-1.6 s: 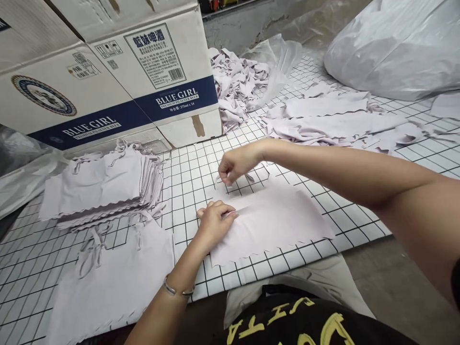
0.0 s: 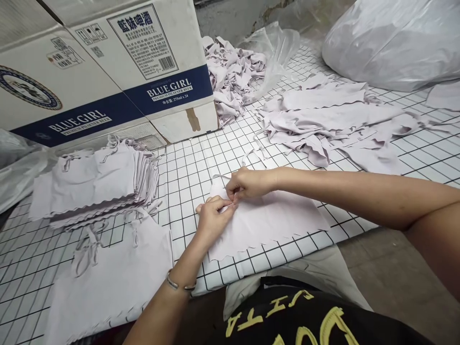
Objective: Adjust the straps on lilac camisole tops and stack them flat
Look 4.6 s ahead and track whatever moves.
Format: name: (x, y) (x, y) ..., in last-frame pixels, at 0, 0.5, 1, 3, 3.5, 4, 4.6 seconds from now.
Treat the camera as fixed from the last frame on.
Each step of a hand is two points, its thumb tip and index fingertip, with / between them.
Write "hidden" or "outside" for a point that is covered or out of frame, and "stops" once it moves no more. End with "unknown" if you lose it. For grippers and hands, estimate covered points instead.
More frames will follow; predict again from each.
lilac camisole top: (264, 219) (266, 221) (265, 220) (253, 217) (254, 220) (260, 215) (261, 223)
right hand: (237, 200)/(239, 202) (237, 202)/(239, 202) (237, 197)/(243, 194) (246, 183)/(250, 173) (245, 183)/(251, 168) (238, 169)/(246, 153) (236, 182)/(242, 165)

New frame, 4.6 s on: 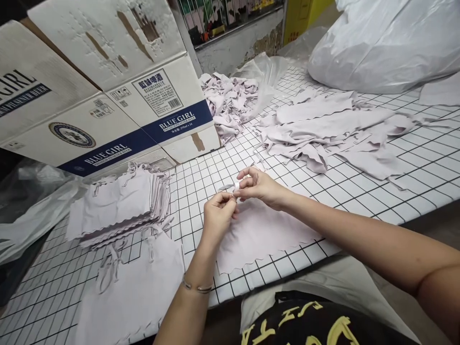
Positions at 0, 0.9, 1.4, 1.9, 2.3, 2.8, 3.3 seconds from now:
left hand: (236, 197)/(236, 201) (241, 220)/(239, 223) (241, 222)/(238, 226) (241, 220)/(236, 226) (240, 220)/(234, 226) (240, 238)/(226, 241) (232, 206)/(229, 209)
right hand: (236, 194)/(241, 179) (242, 216)/(242, 203) (244, 218)/(244, 206) (240, 217)/(247, 204) (239, 215)/(244, 205) (226, 203)/(232, 192) (268, 213)/(264, 207)

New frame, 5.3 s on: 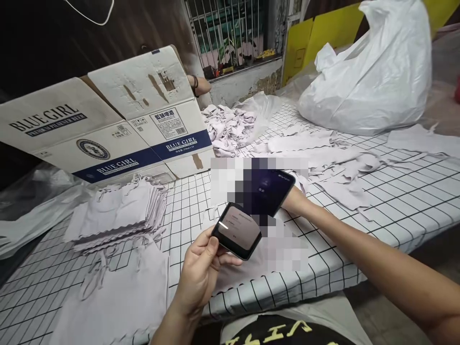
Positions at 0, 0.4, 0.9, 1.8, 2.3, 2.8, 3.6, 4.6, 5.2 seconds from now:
black smartphone: (254, 213) (236, 202) (232, 202) (251, 201) (246, 203) (244, 204) (241, 204) (233, 200) (230, 202)
left hand: (218, 237)/(227, 228) (212, 233)/(218, 225) (209, 233)/(214, 220) (219, 235)/(227, 222) (217, 239)/(223, 222) (216, 241)/(223, 228) (213, 240)/(219, 228) (206, 240)/(212, 227) (206, 240)/(212, 230)
right hand: (270, 199)/(272, 197) (266, 221)/(262, 209) (234, 265)/(230, 234) (285, 207)/(281, 174) (263, 209)/(258, 182) (264, 206)/(261, 184) (282, 215)/(268, 197) (263, 274)/(244, 238) (279, 266)/(252, 227)

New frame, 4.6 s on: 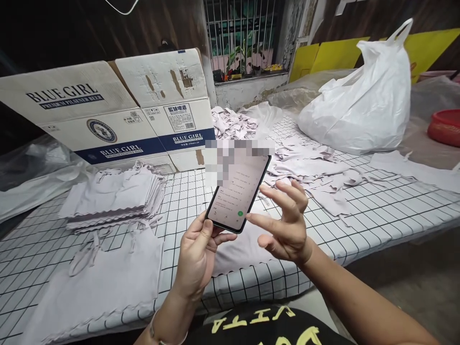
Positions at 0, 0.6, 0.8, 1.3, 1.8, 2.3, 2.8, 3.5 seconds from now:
right hand: (263, 243)/(247, 220) (278, 235)/(255, 210) (265, 240)/(248, 212) (221, 220)/(231, 191) (243, 222)/(242, 200) (228, 231)/(233, 203) (240, 193)/(245, 175) (272, 186)/(276, 165)

